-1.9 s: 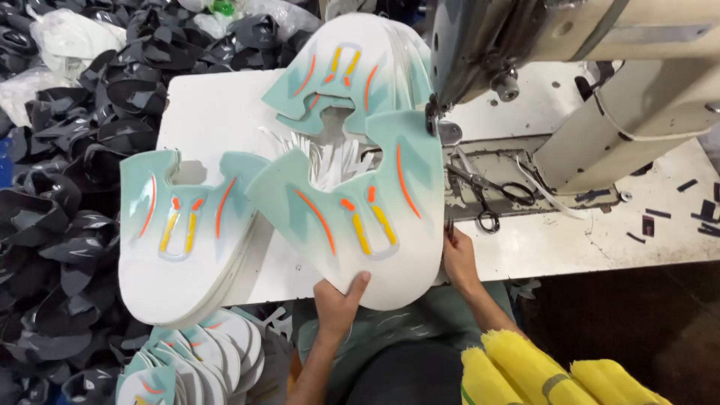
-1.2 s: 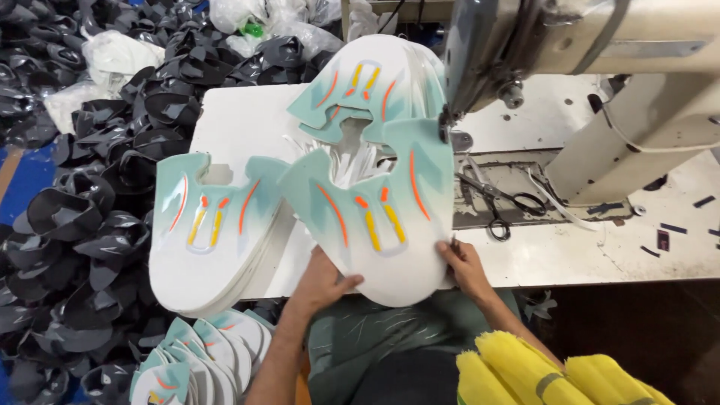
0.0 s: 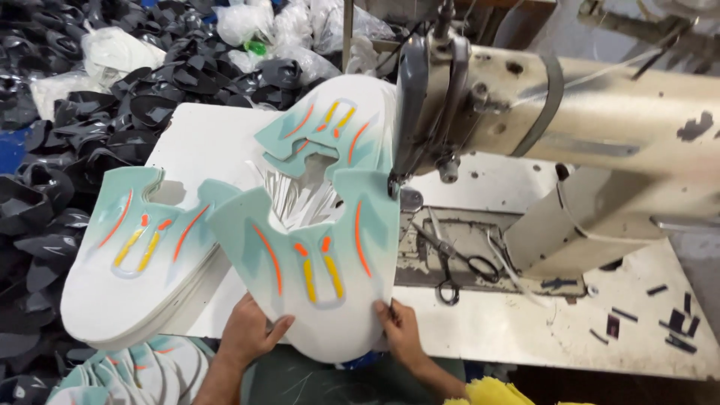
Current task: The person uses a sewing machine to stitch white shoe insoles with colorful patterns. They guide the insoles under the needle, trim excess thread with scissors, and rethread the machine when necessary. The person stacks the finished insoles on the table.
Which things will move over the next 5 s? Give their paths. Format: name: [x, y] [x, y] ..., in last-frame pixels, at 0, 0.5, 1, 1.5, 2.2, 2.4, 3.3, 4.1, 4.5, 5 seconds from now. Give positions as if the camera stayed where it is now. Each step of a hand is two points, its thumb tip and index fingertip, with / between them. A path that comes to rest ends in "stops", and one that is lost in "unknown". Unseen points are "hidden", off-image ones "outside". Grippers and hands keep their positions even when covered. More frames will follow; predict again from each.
red-handled thread snips: [393, 313] [392, 315] [383, 311] [387, 310] [391, 318] [390, 314] [380, 319] [383, 324] [385, 327] [374, 318]
left hand: [291, 318]/[283, 302] [290, 320]/[283, 295] [279, 321]/[275, 295] [280, 324]/[270, 288] [289, 329]/[282, 293] [289, 323]/[282, 298] [280, 322]/[265, 284] [276, 333]/[266, 293] [273, 318]/[264, 294] [268, 311]/[250, 290]
right hand: [377, 302]/[372, 314] [377, 303]/[385, 322] [368, 301]/[366, 316] [372, 300]/[372, 315] [377, 306]/[371, 315] [376, 304]/[375, 315] [367, 310]/[368, 324] [370, 314]/[370, 316] [372, 319]/[372, 317] [360, 313]/[359, 320]

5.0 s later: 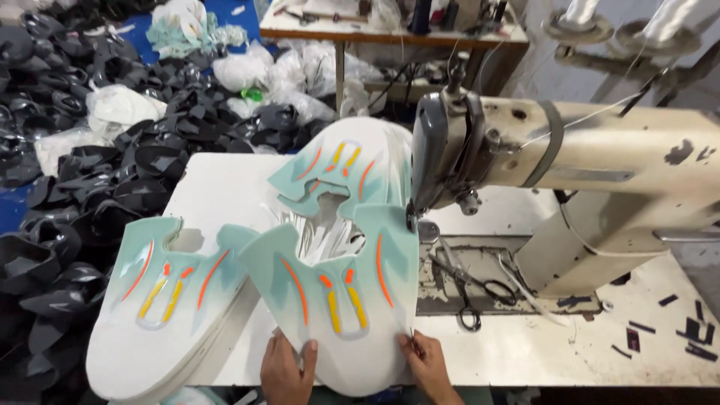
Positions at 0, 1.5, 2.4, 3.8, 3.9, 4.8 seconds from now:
white and mint shoe panel: [342, 299] [342, 302] [343, 297] [338, 289] [336, 297] [341, 265]
red-handled thread snips: [414, 345] [415, 344] [417, 343] [420, 337] [422, 343] [425, 255]
left hand: [315, 347]/[294, 327] [321, 348]/[291, 326] [324, 343]/[292, 323] [308, 337]/[302, 313] [311, 335]/[306, 313] [321, 298]/[309, 277]
right hand: [400, 341]/[398, 349] [400, 336]/[400, 351] [403, 334]/[400, 348] [404, 335]/[411, 356] [403, 335]/[405, 354] [409, 249]/[402, 262]

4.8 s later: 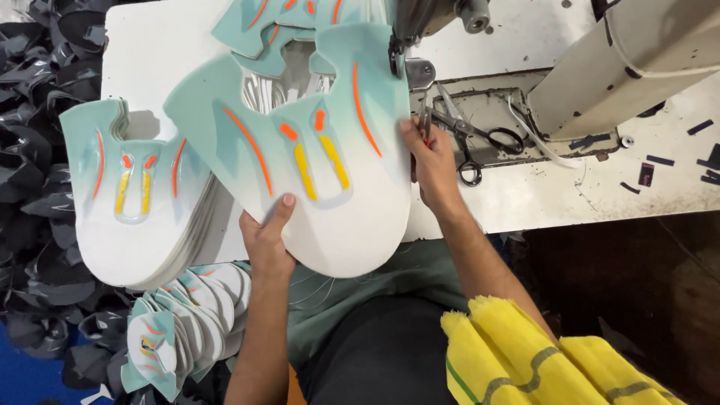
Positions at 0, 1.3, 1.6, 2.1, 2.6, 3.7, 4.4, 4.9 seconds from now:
white and mint shoe panel: [313, 152] [297, 47] [291, 35] [273, 36] [256, 52] [313, 137] [306, 64] [299, 19]
red-handled thread snips: [425, 126] [419, 101] [415, 101] [417, 102] [419, 106] [428, 105] [426, 106] [424, 110]
left hand: [292, 199]/[276, 171] [281, 94]/[262, 73] [276, 79]/[262, 65] [270, 91]/[256, 75] [284, 120]/[270, 106] [354, 232]/[322, 185] [352, 155]/[297, 108] [351, 94]/[291, 52]
right hand: [404, 120]/[395, 139] [401, 94]/[393, 118] [395, 94]/[394, 119] [394, 94]/[398, 118] [394, 98]/[398, 119] [403, 100]/[395, 101] [401, 100]/[393, 104] [397, 105]/[391, 108]

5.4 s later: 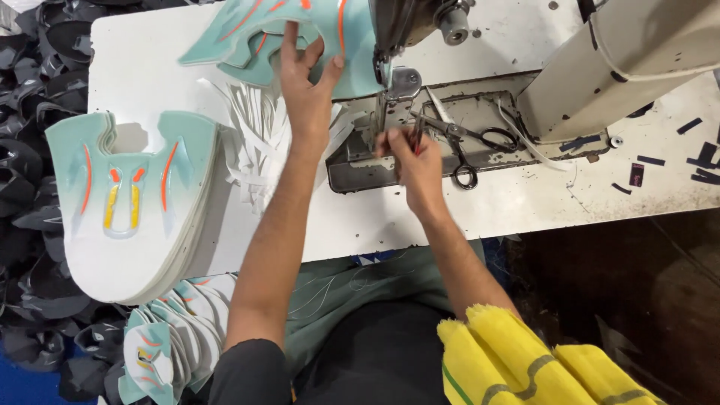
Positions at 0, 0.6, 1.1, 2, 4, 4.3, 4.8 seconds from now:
white and mint shoe panel: [302, 6] [316, 36] [316, 36] [316, 36] hidden [300, 5] [300, 5]
white and mint shoe panel: [124, 198] [121, 204] [112, 199] [324, 221] [336, 192] [336, 189] [306, 178]
red-handled thread snips: [417, 135] [393, 193] [399, 184] [421, 119] [417, 51] [412, 82] [404, 133]
left hand: [337, 58]/[282, 24] [130, 244]/[68, 263] [101, 276]/[32, 272] [318, 295]/[304, 254] unknown
right hand: [393, 130]/[382, 142] [376, 188]/[369, 195] [384, 183]/[375, 191] [398, 116]/[391, 137] [417, 43]/[429, 44] [414, 131]/[405, 135] [385, 136]/[371, 144]

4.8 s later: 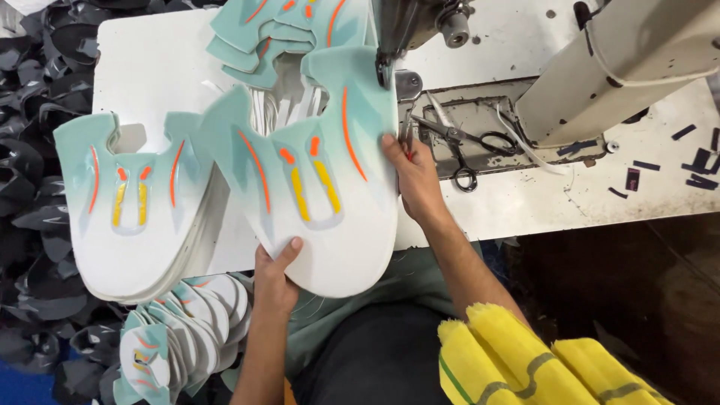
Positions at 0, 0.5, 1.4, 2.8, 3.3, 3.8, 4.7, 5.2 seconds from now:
white and mint shoe panel: [309, 180] [309, 143] [296, 124] [300, 95] [288, 49] [264, 60] [283, 146] [304, 141]
red-handled thread snips: [407, 136] [412, 131] [659, 148] [402, 161] [402, 126] [408, 122] [412, 125] [415, 125]
left hand: [296, 241]/[290, 219] [305, 208]/[290, 185] [318, 189]/[300, 167] [279, 155]/[263, 128] [271, 117]/[254, 93] [281, 130]/[251, 108] [227, 233]/[272, 189] [336, 234]/[303, 186]
right hand: [388, 138]/[374, 146] [393, 130]/[379, 135] [636, 137]/[624, 123] [384, 158]/[387, 180] [384, 121]/[379, 139] [385, 116]/[388, 134] [383, 123]/[387, 137] [390, 120]/[379, 120]

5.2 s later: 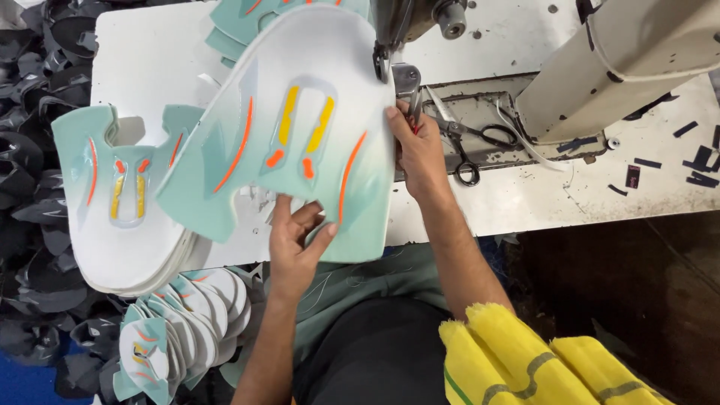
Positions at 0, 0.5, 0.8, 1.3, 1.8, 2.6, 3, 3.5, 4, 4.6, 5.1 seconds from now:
white and mint shoe panel: [302, 129] [296, 81] [293, 52] [281, 13] [328, 27] [328, 27] [328, 27] [328, 27] [328, 27] [328, 27] [338, 22]
white and mint shoe panel: [129, 189] [129, 189] [129, 189] [129, 189] [129, 189] [125, 198] [134, 187] [292, 218] [323, 223] [322, 187] [338, 189]
red-handled thread snips: [415, 114] [412, 109] [414, 110] [413, 114] [399, 168] [403, 180] [401, 180] [413, 135] [417, 108] [421, 115] [451, 95]
left hand: [334, 224]/[300, 175] [336, 172]/[294, 128] [340, 138]/[292, 90] [335, 78]/[280, 39] [268, 90]/[250, 66] [115, 241]/[30, 253] [128, 226]/[53, 242] [267, 269]/[240, 234] [314, 283]/[301, 249] [305, 245]/[278, 221] [306, 42]/[340, 47]
right hand: [390, 108]/[379, 108] [389, 102]/[377, 111] [390, 104]/[378, 113] [389, 103]/[379, 109] [383, 164]/[372, 168] [385, 177]/[377, 180] [384, 178]/[376, 181] [407, 140]/[380, 150] [397, 113]/[385, 130] [402, 116]/[388, 128] [460, 91]/[432, 108]

